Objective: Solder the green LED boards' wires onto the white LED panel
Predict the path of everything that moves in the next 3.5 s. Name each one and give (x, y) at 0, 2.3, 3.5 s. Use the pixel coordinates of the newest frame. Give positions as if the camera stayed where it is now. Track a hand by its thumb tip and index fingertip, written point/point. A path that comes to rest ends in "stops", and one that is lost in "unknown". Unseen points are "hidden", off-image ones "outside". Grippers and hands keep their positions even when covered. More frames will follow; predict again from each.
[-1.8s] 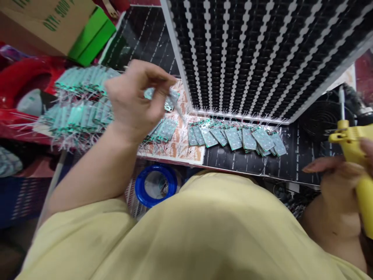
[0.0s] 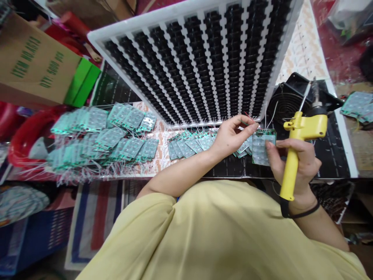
yellow soldering gun: (299, 138) hidden (290, 135)
green LED board with wires: (263, 149) (248, 138) (249, 139)
left hand: (263, 124)/(255, 128) (242, 119)/(244, 123) (243, 118)/(245, 122)

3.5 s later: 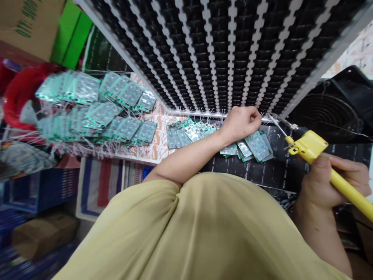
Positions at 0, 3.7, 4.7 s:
yellow soldering gun: (315, 153) (354, 190) (369, 174)
green LED board with wires: hidden (126, 114) (296, 173)
left hand: (257, 117)/(259, 122) (118, 109)/(131, 112) (274, 140)/(269, 143)

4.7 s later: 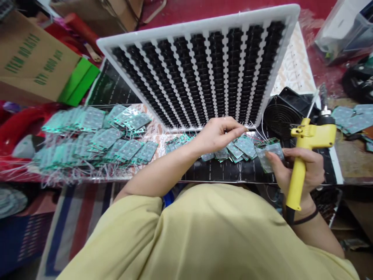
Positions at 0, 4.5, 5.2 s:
yellow soldering gun: (307, 143) (278, 143) hidden
green LED board with wires: (270, 155) (258, 146) (263, 146)
left hand: (249, 134)/(249, 139) (247, 124)/(247, 127) (250, 124)/(254, 125)
right hand: (265, 154)/(285, 153) (271, 148)/(279, 148) unknown

